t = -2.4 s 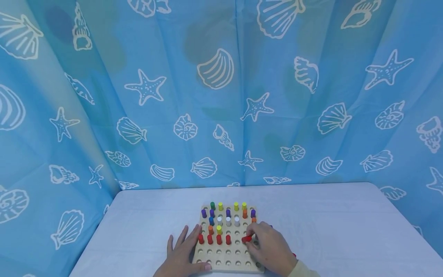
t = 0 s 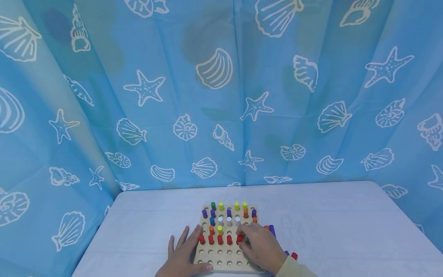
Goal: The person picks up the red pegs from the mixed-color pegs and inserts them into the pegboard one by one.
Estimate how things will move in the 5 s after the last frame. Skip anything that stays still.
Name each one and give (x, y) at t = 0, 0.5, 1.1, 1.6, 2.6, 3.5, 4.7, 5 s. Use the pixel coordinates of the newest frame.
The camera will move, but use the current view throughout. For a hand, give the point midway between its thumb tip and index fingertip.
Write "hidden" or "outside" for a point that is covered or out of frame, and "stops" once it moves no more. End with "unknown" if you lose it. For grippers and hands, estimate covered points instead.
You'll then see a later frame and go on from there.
right hand: (239, 237) (238, 237) (244, 235) (253, 227) (276, 228) (286, 244) (289, 258) (289, 258)

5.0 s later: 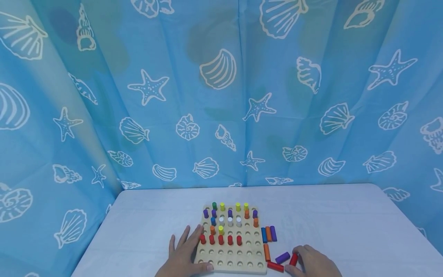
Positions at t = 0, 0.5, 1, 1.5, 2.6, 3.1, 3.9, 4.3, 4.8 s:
red cylindrical peg: (294, 259) (294, 258) (295, 258) (295, 256) (285, 249) (281, 245) (273, 242) (271, 240) (268, 240)
right hand: (289, 260) (291, 258) (291, 257) (291, 255) (282, 248) (277, 243) (271, 241) (268, 239) (266, 238)

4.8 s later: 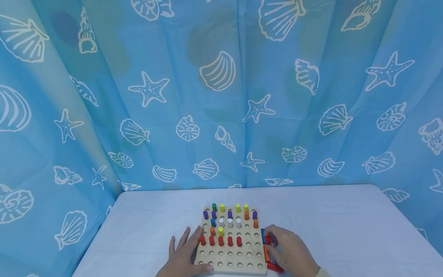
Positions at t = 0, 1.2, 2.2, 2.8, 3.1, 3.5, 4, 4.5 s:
red cylindrical peg: (268, 240) (258, 241) (252, 242) stops
right hand: (266, 239) (258, 238) (253, 239) (250, 239) (249, 239) (248, 239) (249, 237) (254, 234)

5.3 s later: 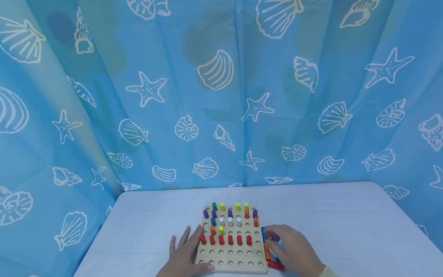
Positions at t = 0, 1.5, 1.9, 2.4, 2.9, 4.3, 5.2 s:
red cylindrical peg: (276, 266) (276, 266) (276, 266) (276, 266) (274, 267) (276, 262) (274, 255)
right hand: (266, 234) (271, 254) (271, 257) (270, 260) (269, 262) (269, 259) (269, 250)

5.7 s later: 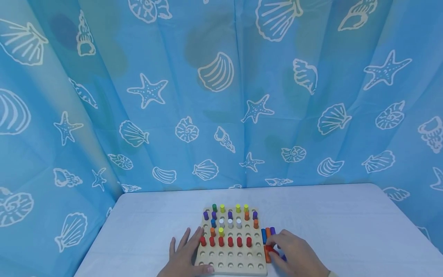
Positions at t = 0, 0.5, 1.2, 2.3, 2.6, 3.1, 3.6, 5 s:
red cylindrical peg: (271, 249) (268, 245) (266, 242) (262, 242) stops
right hand: (268, 247) (265, 243) (264, 240) (261, 240) (260, 240) stops

